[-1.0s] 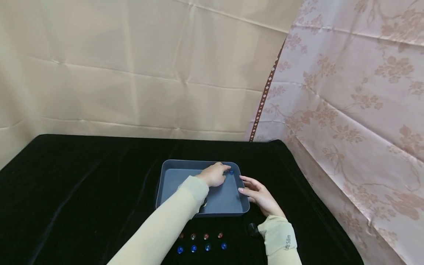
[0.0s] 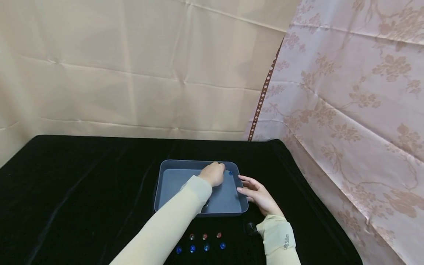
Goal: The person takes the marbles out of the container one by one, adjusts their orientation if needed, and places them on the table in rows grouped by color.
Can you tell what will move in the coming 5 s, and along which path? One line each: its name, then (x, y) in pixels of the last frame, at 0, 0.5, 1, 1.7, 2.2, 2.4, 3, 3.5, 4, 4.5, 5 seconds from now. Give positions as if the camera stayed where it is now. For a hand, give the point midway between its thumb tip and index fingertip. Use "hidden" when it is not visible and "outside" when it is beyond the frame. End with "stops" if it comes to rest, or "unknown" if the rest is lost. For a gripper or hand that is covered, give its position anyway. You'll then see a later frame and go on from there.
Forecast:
amber-red glass marble: (225, 172) (220, 172) (219, 171) (221, 168) (215, 172) (213, 171) (205, 175) (198, 183) (193, 192) (187, 203) (182, 216)
left hand: (225, 172) (217, 176) (218, 176) (224, 170) (218, 174) (216, 173) (209, 178) (202, 187) (198, 195) (191, 207) (187, 219)

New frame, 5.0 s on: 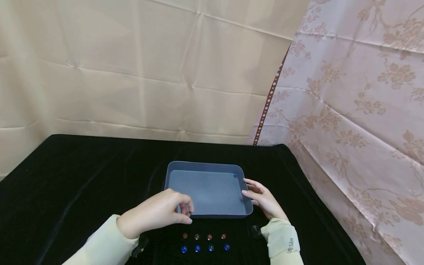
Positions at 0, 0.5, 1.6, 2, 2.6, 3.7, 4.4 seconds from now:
amber-red glass marble: (189, 214) (182, 221) (177, 231) stops
left hand: (193, 218) (185, 226) (180, 236) stops

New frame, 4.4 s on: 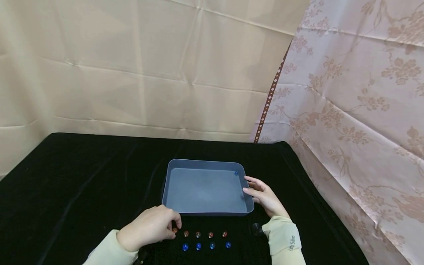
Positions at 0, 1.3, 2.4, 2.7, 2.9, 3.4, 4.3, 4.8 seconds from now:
left hand: (178, 234) (190, 221) (214, 177) (220, 166) (222, 161) (223, 161) (224, 170) (231, 172)

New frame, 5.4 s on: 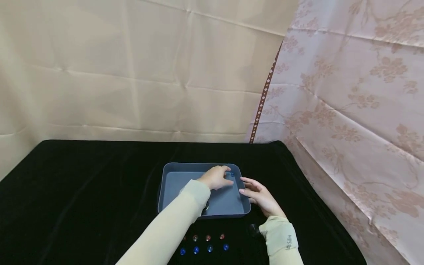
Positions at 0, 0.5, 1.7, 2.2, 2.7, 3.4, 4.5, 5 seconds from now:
blue glass marble: (232, 174) (232, 174) (234, 182) (234, 181) (240, 177) (262, 178) (260, 191) (253, 195)
left hand: (232, 176) (234, 176) (239, 186) (237, 186) (242, 181) (261, 179) (262, 193) (255, 197)

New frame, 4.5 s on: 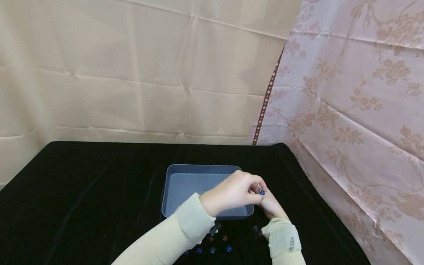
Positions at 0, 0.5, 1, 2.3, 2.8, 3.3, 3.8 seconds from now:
blue glass marble: (262, 192) (256, 196) (246, 201) (210, 215) (191, 228) (178, 244) (175, 247)
left hand: (265, 194) (258, 198) (248, 203) (214, 218) (195, 231) (183, 247) (180, 251)

